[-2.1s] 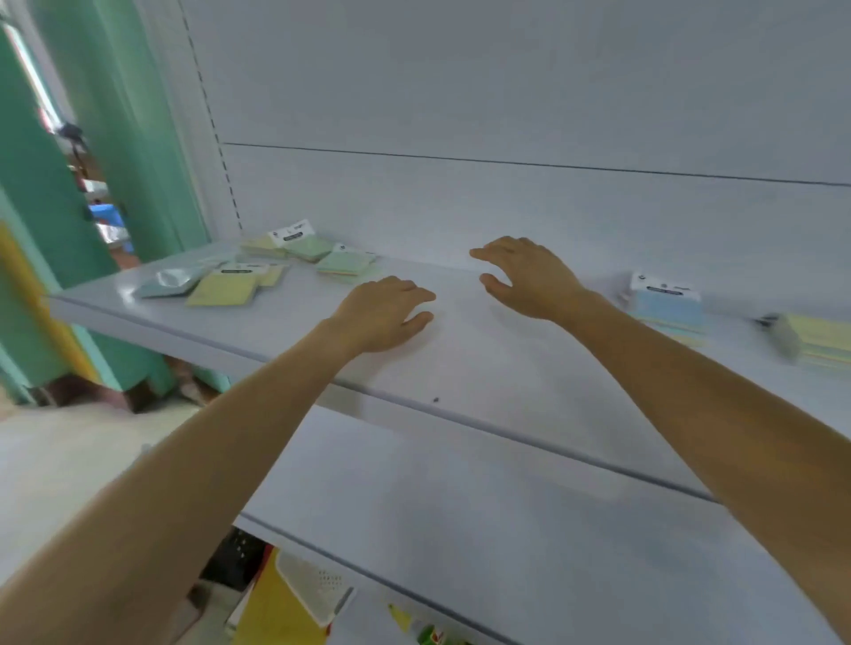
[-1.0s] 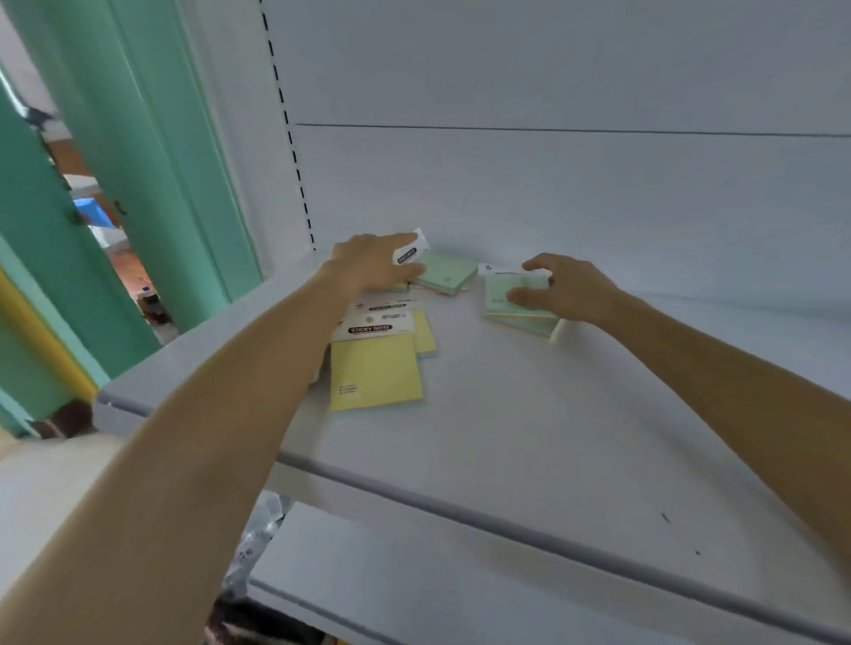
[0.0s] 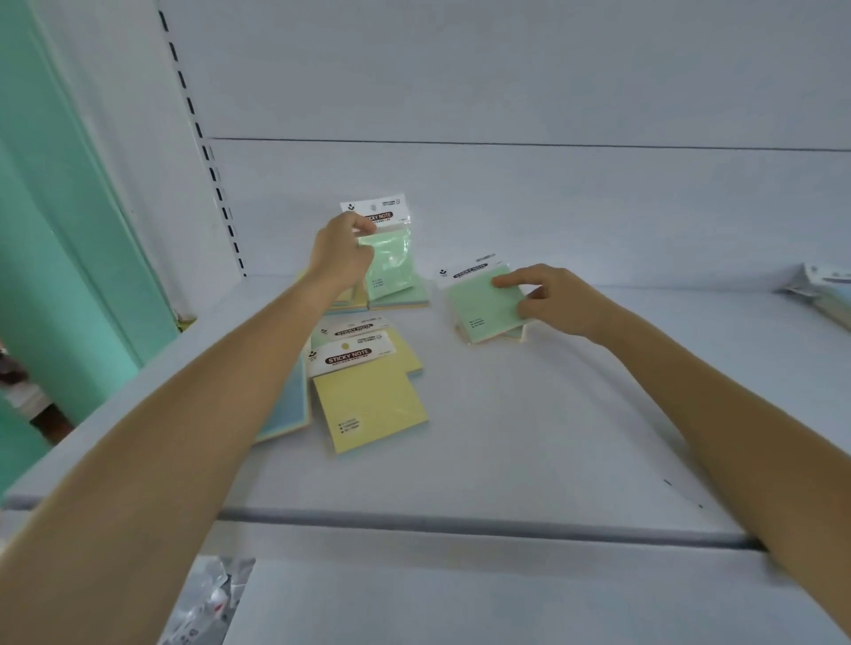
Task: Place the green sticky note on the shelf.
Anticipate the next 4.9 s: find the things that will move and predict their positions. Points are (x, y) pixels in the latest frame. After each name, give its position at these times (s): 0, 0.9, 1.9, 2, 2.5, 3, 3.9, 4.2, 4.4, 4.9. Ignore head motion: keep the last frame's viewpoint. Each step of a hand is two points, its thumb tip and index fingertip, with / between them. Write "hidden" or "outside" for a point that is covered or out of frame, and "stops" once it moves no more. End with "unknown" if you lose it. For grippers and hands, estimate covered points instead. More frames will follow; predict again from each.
green sticky note pack: (386, 254) (674, 267) outside outside outside outside outside outside outside outside
green sticky note pack: (484, 301) outside outside outside outside outside hidden hidden hidden hidden
left hand: (362, 245)/(370, 226) (645, 267)/(653, 246) outside outside outside outside outside outside outside outside
right hand: (520, 304)/(492, 280) outside outside outside outside outside outside outside outside outside

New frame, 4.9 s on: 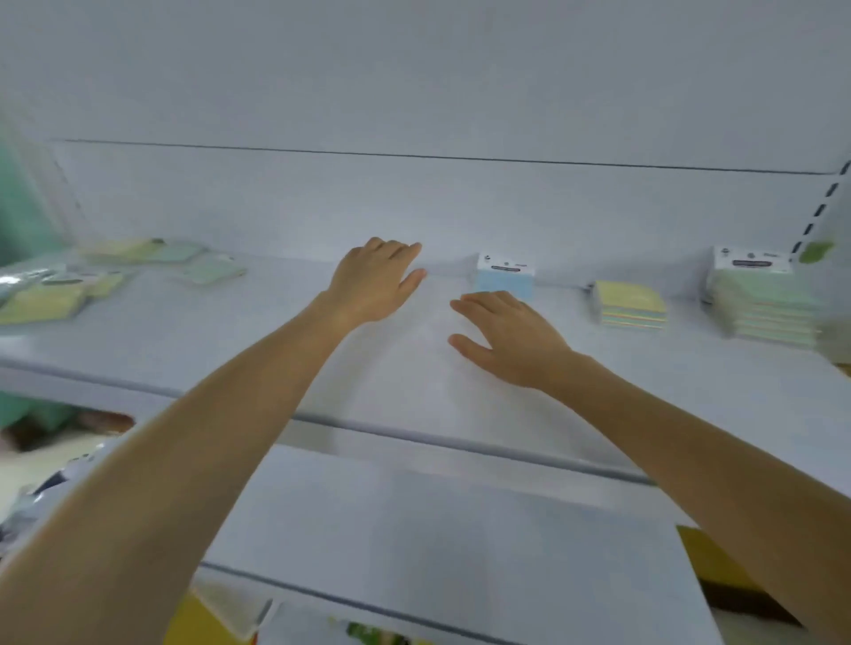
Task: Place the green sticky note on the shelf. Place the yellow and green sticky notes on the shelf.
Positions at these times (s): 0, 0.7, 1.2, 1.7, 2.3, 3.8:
yellow sticky note pack: (117, 247) (117, 247) (117, 247) (132, 242) (219, 229) (636, 283)
green sticky note pack: (213, 270) (213, 270) (200, 268) (193, 259) (255, 270) (821, 270)
left hand: (420, 269)/(414, 241) (64, 260)/(69, 249) (97, 234)/(104, 224) (119, 240)/(128, 222) (188, 219)/(203, 200) (621, 279)/(621, 259)
right hand: (450, 334)/(451, 299) (189, 276)/(206, 263) (178, 270)/(209, 244) (186, 267)/(210, 239) (270, 280)/(280, 251) outside

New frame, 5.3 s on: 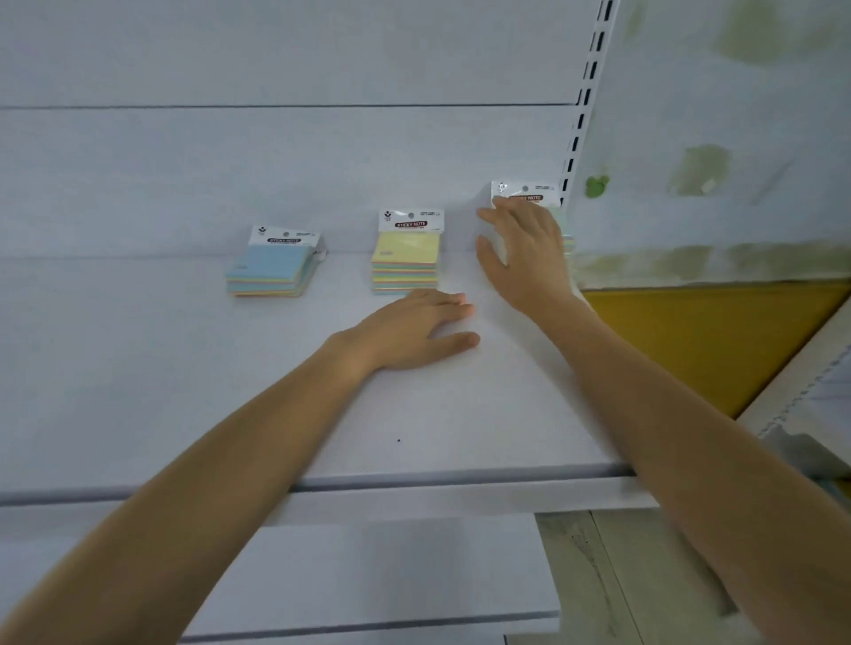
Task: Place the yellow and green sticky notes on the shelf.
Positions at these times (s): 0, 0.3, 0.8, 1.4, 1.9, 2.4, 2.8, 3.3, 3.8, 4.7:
yellow sticky note pack: outside outside outside outside outside outside outside outside (206, 246) (416, 232)
green sticky note pack: outside outside outside outside outside outside outside (19, 309) (248, 328) (574, 173)
left hand: (473, 336)/(475, 303) (355, 330)/(370, 302) outside outside outside outside outside outside (175, 259)/(194, 202) (396, 233)/(397, 209)
right hand: (481, 240)/(483, 229) (357, 252)/(362, 237) outside outside outside outside outside (88, 334)/(92, 285) (323, 360)/(318, 307) (607, 207)/(608, 165)

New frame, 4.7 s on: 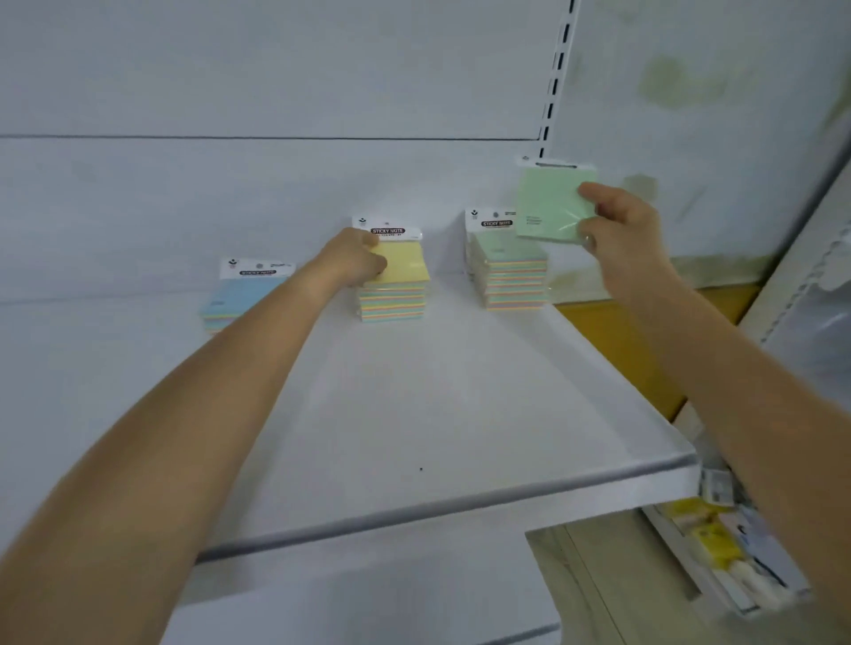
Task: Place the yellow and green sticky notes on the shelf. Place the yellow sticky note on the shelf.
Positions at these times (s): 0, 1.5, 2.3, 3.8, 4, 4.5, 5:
green sticky note pack: (553, 201) (502, 236) stops
left hand: (379, 260)/(376, 236) (450, 357)/(439, 327) (168, 379)/(182, 354) outside outside outside outside
right hand: (579, 230)/(575, 192) (495, 257)/(488, 233) (202, 307)/(193, 268) outside outside outside outside

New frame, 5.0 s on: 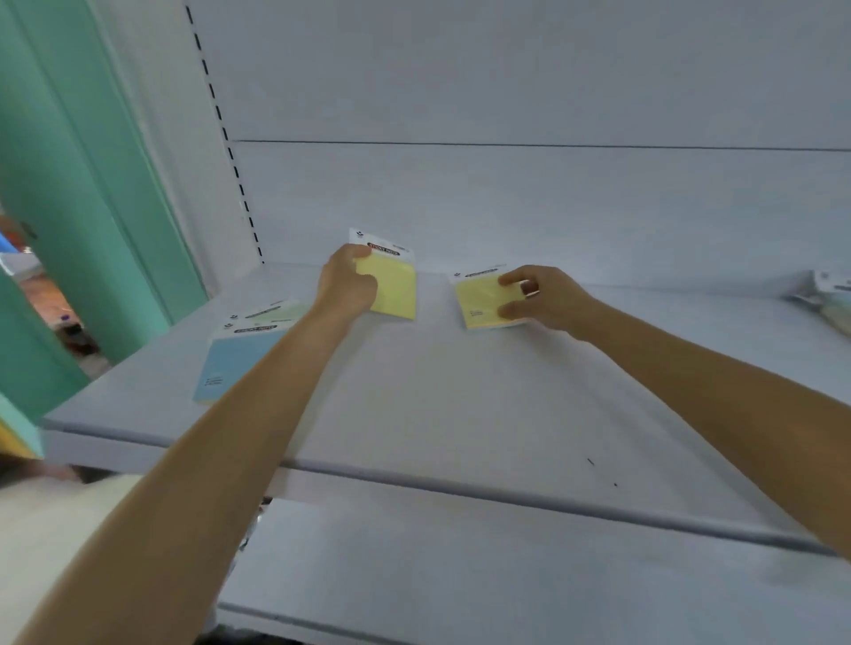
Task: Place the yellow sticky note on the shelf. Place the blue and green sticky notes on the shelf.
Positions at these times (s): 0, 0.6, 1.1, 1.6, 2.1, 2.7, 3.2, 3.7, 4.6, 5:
yellow sticky note pack: (386, 281) (754, 332) outside outside outside hidden hidden hidden hidden hidden
yellow sticky note pack: (488, 298) outside outside outside outside outside outside stops
blue sticky note pack: (239, 360) (239, 360) hidden hidden hidden hidden hidden hidden hidden (237, 333)
left hand: (359, 286)/(368, 254) (620, 311)/(621, 268) outside outside outside outside outside outside (310, 356)/(286, 335) (255, 345)/(216, 339)
right hand: (499, 311)/(495, 282) (843, 361)/(837, 316) outside outside outside outside outside outside (404, 331)/(376, 301) (298, 320)/(293, 323)

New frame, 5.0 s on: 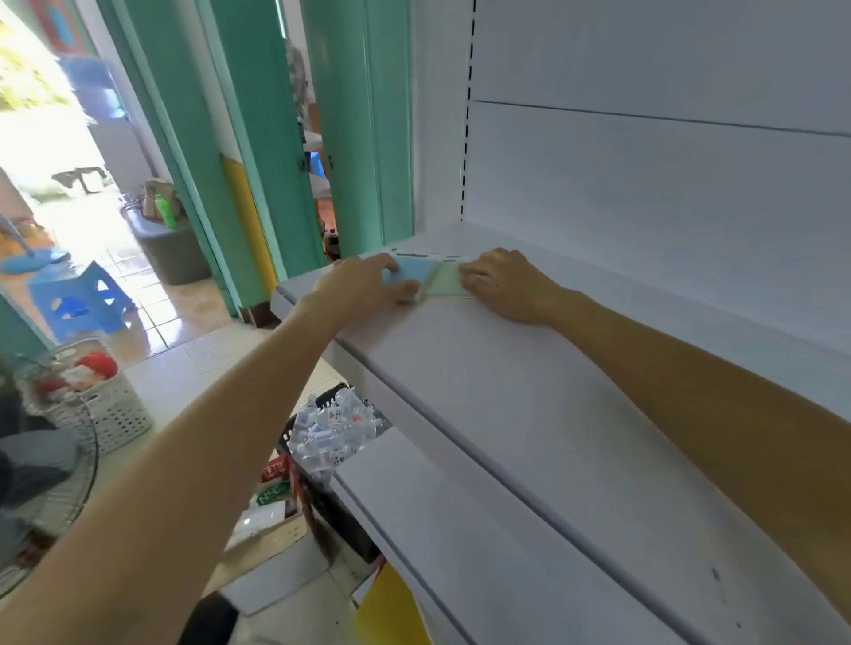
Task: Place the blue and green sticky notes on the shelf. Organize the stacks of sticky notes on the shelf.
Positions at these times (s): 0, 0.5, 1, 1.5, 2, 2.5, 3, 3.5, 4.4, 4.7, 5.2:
blue sticky note pack: (411, 271) (442, 262) (497, 263) outside outside hidden outside outside outside outside outside
green sticky note pack: (449, 278) (515, 284) (590, 300) outside hidden hidden hidden hidden hidden hidden hidden
left hand: (417, 284)/(394, 270) (425, 255)/(425, 249) (464, 250)/(484, 238) (809, 351)/(843, 302) outside outside outside unknown
right hand: (458, 276)/(456, 278) (533, 277)/(538, 280) (629, 294)/(623, 275) outside unknown

